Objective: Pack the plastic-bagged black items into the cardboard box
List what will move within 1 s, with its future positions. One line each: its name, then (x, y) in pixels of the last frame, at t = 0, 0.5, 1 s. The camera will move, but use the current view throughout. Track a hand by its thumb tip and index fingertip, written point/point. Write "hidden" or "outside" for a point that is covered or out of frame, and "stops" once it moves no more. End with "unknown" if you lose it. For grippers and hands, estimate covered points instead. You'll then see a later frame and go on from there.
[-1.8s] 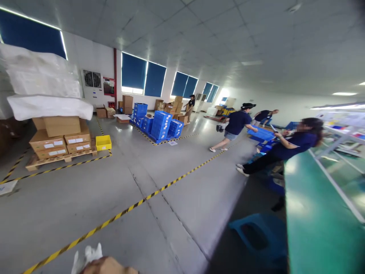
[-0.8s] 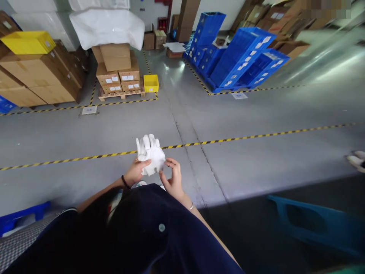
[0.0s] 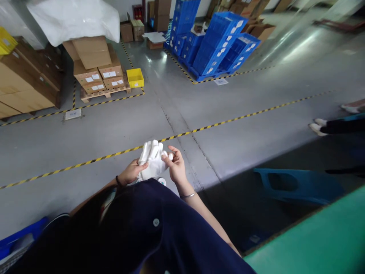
left hand: (150, 164)/(151, 162) (154, 158)/(155, 154) (147, 150)/(153, 149)
right hand: (165, 155)/(170, 148) (156, 172)/(156, 169) (163, 166)/(166, 167)

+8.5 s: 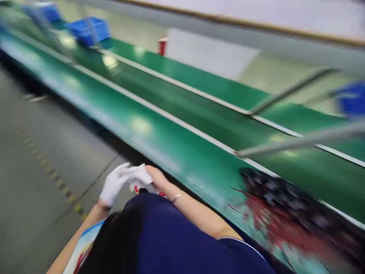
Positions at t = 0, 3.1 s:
white work gloves: (140, 174) outside
left hand: (137, 169)/(133, 164) outside
right hand: (141, 169)/(137, 173) outside

